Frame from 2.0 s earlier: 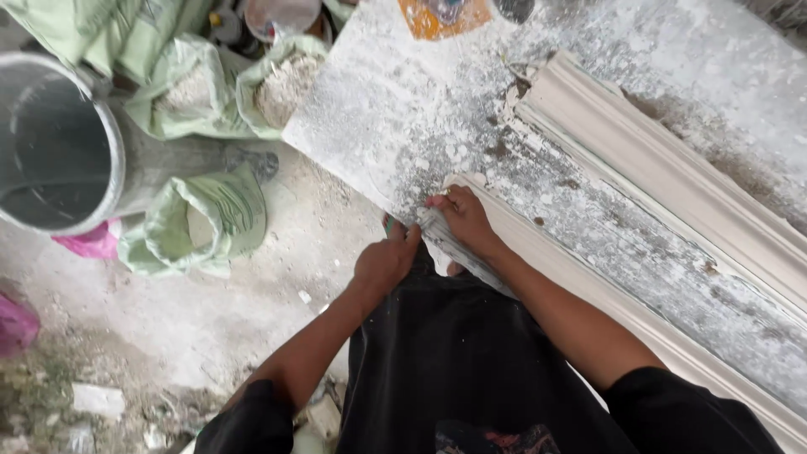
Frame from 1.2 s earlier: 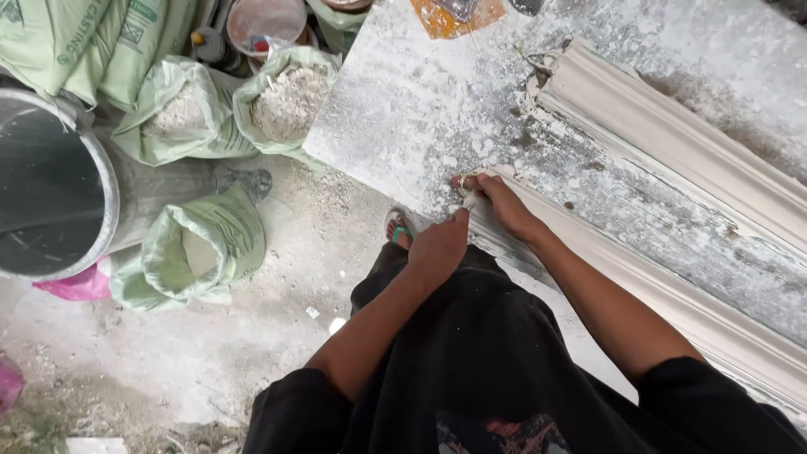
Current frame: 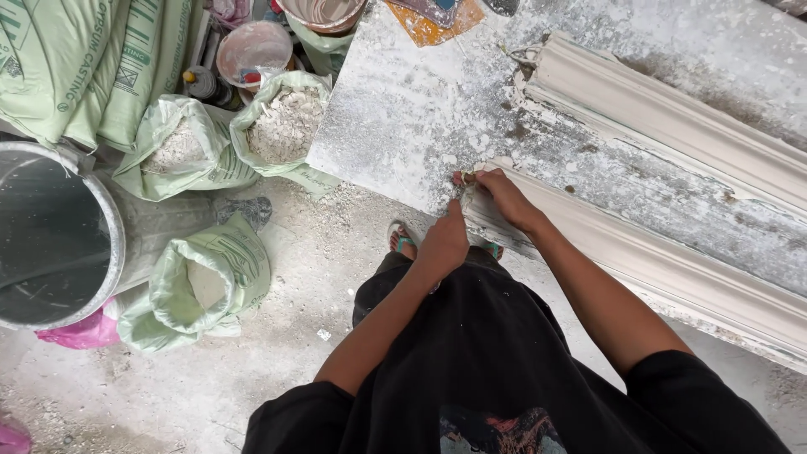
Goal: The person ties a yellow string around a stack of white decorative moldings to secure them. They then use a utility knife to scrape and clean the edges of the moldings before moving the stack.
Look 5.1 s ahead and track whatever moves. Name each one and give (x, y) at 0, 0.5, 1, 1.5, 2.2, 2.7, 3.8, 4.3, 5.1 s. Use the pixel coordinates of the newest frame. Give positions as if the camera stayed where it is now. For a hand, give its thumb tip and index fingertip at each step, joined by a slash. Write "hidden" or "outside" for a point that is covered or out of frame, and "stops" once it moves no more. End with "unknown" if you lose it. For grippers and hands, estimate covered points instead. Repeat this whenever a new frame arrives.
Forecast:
putty knife with purple and yellow handle: (463, 202) hidden hidden hidden hidden hidden (430, 225) (437, 201) (450, 161)
yellow string loop: (467, 179) (500, 180) (500, 189) (498, 190) hidden hidden hidden hidden (434, 258)
left hand: (458, 227)/(453, 209) (449, 228)/(449, 209) (447, 231)/(452, 213) (456, 227)/(454, 218) (460, 227)/(457, 219) (475, 224)/(469, 208) (457, 221)/(457, 202) (467, 213)/(467, 205) (444, 181)/(442, 170)
right hand: (479, 172)/(464, 180) (491, 181)/(489, 202) (505, 202)/(516, 204) (502, 213)/(501, 197) (502, 215)/(495, 195) (501, 221)/(497, 198) (500, 234)/(498, 211) (487, 231)/(491, 208) (499, 153)/(491, 139)

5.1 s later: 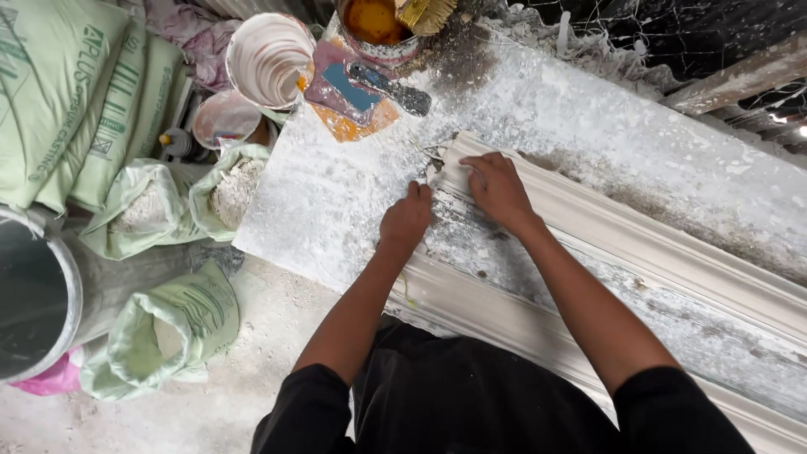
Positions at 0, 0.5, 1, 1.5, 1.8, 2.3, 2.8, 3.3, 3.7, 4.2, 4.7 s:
putty knife with purple and yellow handle: (427, 184) (438, 182) (438, 183) (435, 184) (442, 183) (445, 179) (444, 178) (440, 176) (442, 177) stops
yellow string loop: (432, 151) (433, 157) (443, 154) (453, 151) (459, 148) (451, 144) (451, 148) (458, 153) (473, 160) (472, 155) hidden
left hand: (423, 204)/(420, 193) (434, 204)/(430, 199) (433, 207)/(429, 202) (434, 209)/(430, 204) (439, 203)/(435, 199) (442, 206)/(439, 196) (443, 205)/(444, 190) (434, 204)/(433, 192) (433, 201)/(435, 187) (441, 189)/(443, 177) (439, 197)/(440, 185)
right hand: (472, 179)/(463, 165) (432, 153)/(431, 159) (460, 154)/(463, 163) (457, 157)/(470, 166) (458, 158)/(450, 159) (477, 141)/(445, 147) (471, 148)/(447, 152) (470, 156)/(463, 166) (472, 162)/(485, 167) (474, 164)/(469, 151) (474, 162)/(481, 168)

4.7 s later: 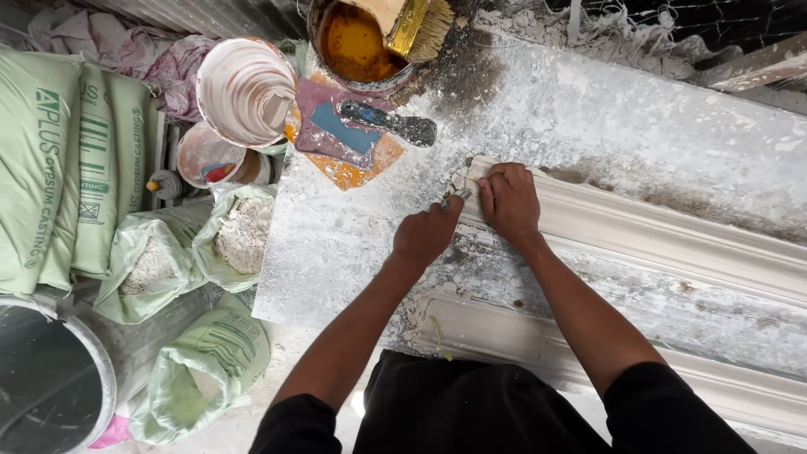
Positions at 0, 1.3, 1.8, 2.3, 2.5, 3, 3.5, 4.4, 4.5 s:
putty knife with purple and yellow handle: (451, 195) hidden (435, 193) (438, 190) (440, 189) stops
left hand: (445, 216)/(446, 204) (439, 212)/(444, 195) (441, 193)/(440, 183) (439, 200)/(439, 184) (459, 190)/(454, 177) (438, 191)/(427, 196) (434, 198)/(432, 195) (444, 194)/(439, 201) (444, 196)/(439, 201)
right hand: (481, 181)/(489, 186) (477, 192)/(480, 199) (466, 188)/(470, 191) (469, 187)/(473, 195) (468, 184)/(475, 193) (484, 173)/(485, 176) (481, 191)/(479, 174) (488, 188)/(485, 184) (486, 188)/(484, 185)

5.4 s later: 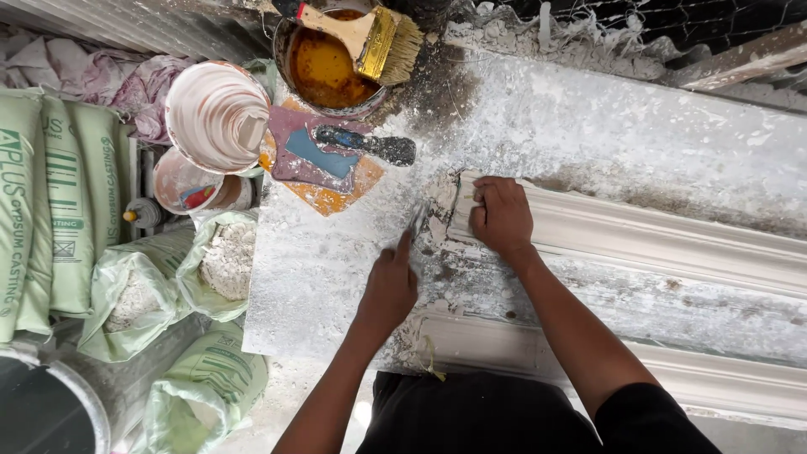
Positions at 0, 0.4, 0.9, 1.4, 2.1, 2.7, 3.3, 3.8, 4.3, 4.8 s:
putty knife with purple and yellow handle: (415, 227) (404, 285) (420, 247) (422, 225) (415, 207) (480, 92) (384, 311) (488, 353) (490, 359) (468, 354)
left hand: (410, 269)/(407, 231) (404, 321)/(406, 290) (418, 281)/(421, 256) (421, 257)/(425, 235) (411, 247)/(408, 219) (467, 126)/(459, 103) (397, 340)/(394, 326) (469, 369)/(466, 340) (467, 362)/(465, 343) (445, 354)/(442, 336)
right hand: (484, 205)/(481, 201) (484, 206)/(482, 203) (486, 206)/(485, 202) (486, 210)/(484, 205) (481, 213)/(479, 190) (484, 211)/(484, 194) (453, 364)/(448, 323) (503, 377)/(492, 345) (511, 375)/(490, 348) (485, 371)/(465, 342)

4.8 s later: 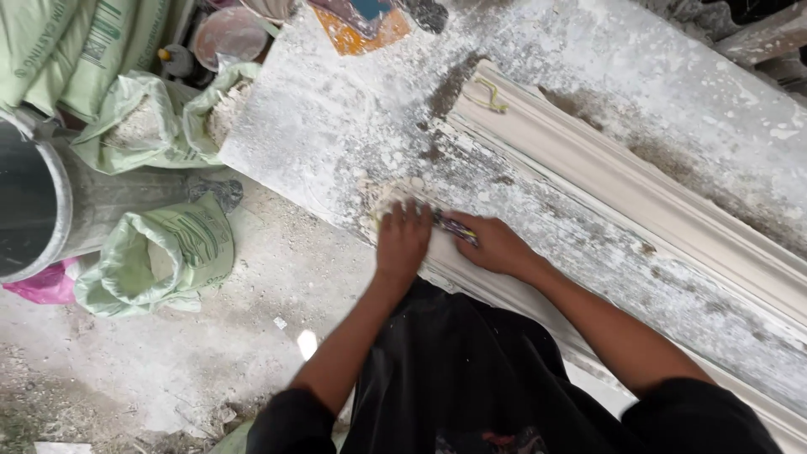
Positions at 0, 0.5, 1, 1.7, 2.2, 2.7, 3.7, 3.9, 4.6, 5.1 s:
putty knife with purple and yellow handle: (446, 223) (445, 225) (446, 209) (464, 252) (531, 256) (608, 259) (749, 298) (758, 302) outside outside
left hand: (424, 226)/(426, 206) (417, 224)/(420, 205) (453, 240)/(419, 206) (419, 259)/(445, 242) (493, 247)/(517, 241) (582, 250)/(591, 243) (727, 290)/(736, 283) (747, 292)/(757, 286) outside outside
right hand: (459, 241)/(447, 213) (455, 243)/(444, 215) (443, 270)/(455, 228) (590, 261)/(637, 257) (583, 277)/(624, 277) (574, 274)/(613, 278) (714, 315)/(738, 322) (717, 313)/(738, 324) outside outside

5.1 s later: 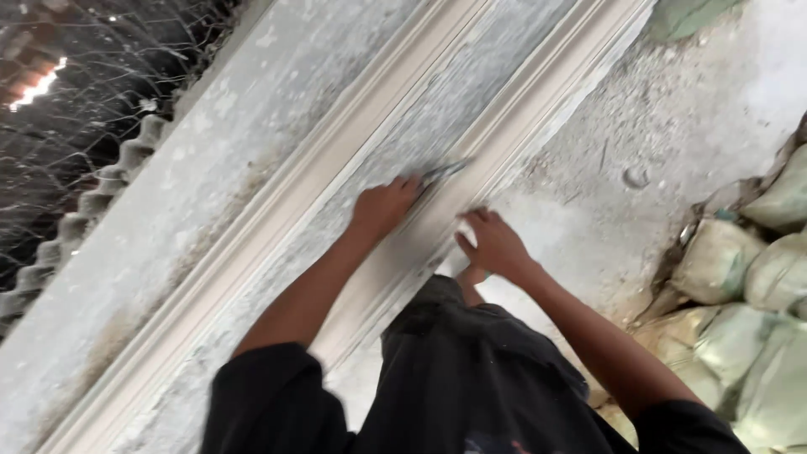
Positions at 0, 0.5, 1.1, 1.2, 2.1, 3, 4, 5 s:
putty knife with purple and yellow handle: (438, 174) (476, 128) (502, 123) (529, 106) outside (728, 92) (743, 75) (671, 42)
left hand: (412, 192)/(414, 175) (435, 154)/(448, 132) (465, 141)/(480, 121) (495, 120)/(509, 101) outside/(786, 8) (622, 69)/(613, 52) (619, 71)/(609, 53) (622, 67)/(614, 46)
right hand: (460, 232)/(463, 211) (480, 177)/(508, 139) (573, 105)/(621, 68) (569, 111)/(620, 73) (780, 45)/(732, 59) (746, 107)/(731, 98) (754, 80)/(740, 72) (704, 44)/(696, 42)

